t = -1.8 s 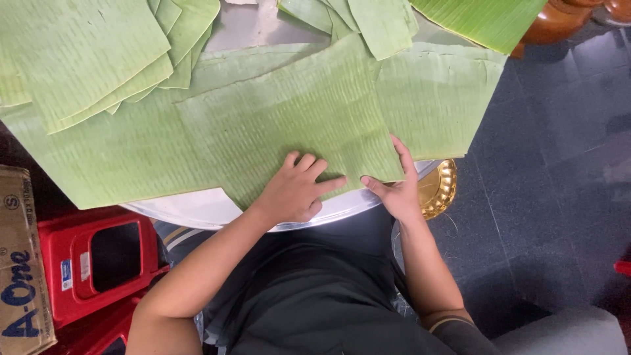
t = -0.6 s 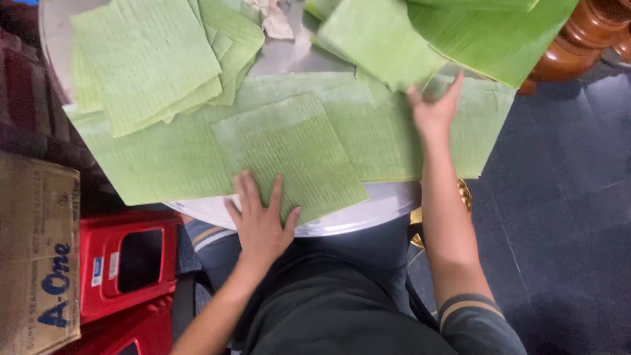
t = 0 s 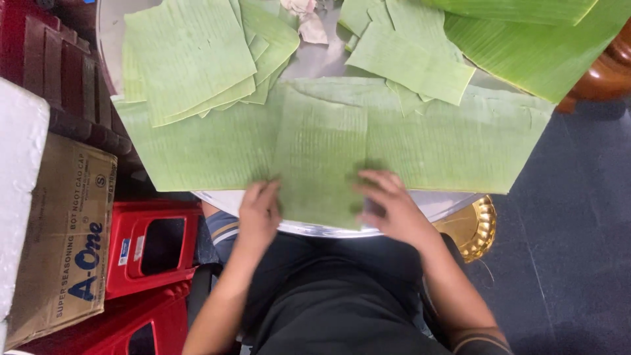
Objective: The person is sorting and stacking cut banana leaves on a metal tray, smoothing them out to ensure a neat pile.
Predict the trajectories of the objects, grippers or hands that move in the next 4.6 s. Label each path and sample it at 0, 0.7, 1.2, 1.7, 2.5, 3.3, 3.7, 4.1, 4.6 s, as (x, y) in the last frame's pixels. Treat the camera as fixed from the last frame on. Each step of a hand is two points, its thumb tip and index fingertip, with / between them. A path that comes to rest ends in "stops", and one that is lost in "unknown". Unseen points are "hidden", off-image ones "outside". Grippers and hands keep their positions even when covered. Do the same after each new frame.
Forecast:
square banana leaf sheet: (321, 160) (317, 160) (194, 51) (204, 66) (200, 56) hidden hidden hidden hidden
stack of square banana leaves: (200, 59) (200, 59) (200, 59) (208, 51) (205, 43) outside outside outside outside
single cut banana leaf: hidden hidden hidden hidden hidden hidden (169, 87) outside hidden
left hand: (272, 197)/(278, 181) (264, 178)/(266, 160) (167, 100)/(154, 81) (175, 80)/(156, 76) (168, 66)/(140, 62) (74, 57)/(117, 55) (122, 87)/(102, 56) outside unknown
right hand: (357, 218)/(353, 186) (326, 226)/(315, 221) (314, 184)/(312, 179) (259, 43)/(290, 24) (236, 53)/(254, 52) outside outside outside outside

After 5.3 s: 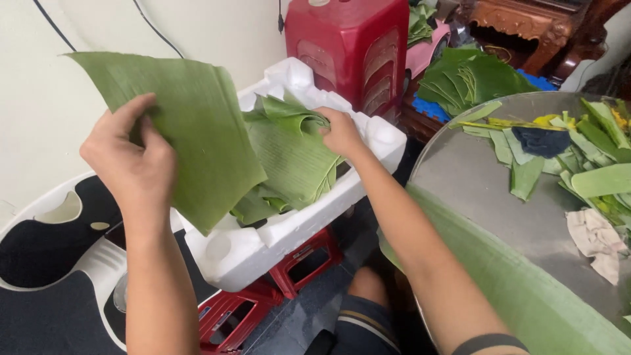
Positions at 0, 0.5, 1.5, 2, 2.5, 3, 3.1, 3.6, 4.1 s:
single cut banana leaf: (187, 133) (214, 90) (289, 146) stops
left hand: (138, 122)/(153, 97) (194, 67)/(211, 44) (257, 96)/(249, 87) (478, 213)/(479, 216) outside outside outside outside outside
right hand: (323, 128)/(313, 109) (331, 134)/(333, 112) (530, 291)/(522, 270) outside outside outside outside outside outside

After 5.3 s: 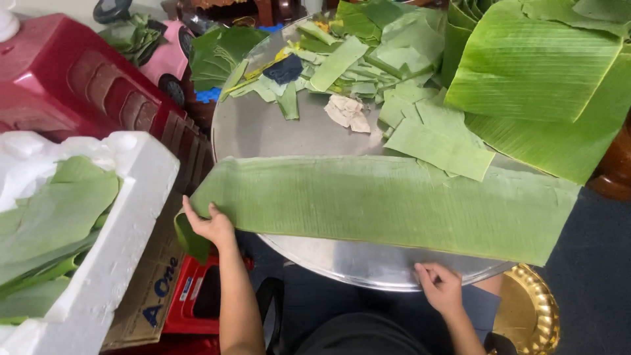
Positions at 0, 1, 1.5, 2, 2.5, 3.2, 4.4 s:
rectangular banana leaf strip: (440, 149) (437, 148) (434, 132) (419, 139) (420, 144) hidden hidden
bunch of small banana leaf offcuts: (430, 130) (429, 130) (428, 125) (415, 135) (415, 141) outside (542, 315)
long banana leaf sheets: (385, 202) (369, 206) (377, 211) stops
small banana leaf piece: hidden hidden hidden hidden hidden (464, 89) (432, 152)
left hand: (212, 205)/(185, 197) (226, 216)/(195, 221) (230, 212)/(202, 210) (344, 196)/(346, 187) (332, 200)/(336, 195) (347, 206)/(350, 202) (411, 175)/(419, 174)
right hand: (419, 268)/(419, 275) (415, 172)/(422, 145) (404, 128)/(413, 117) (424, 134)/(457, 126) (427, 140)/(441, 124) outside (546, 336)/(551, 344)

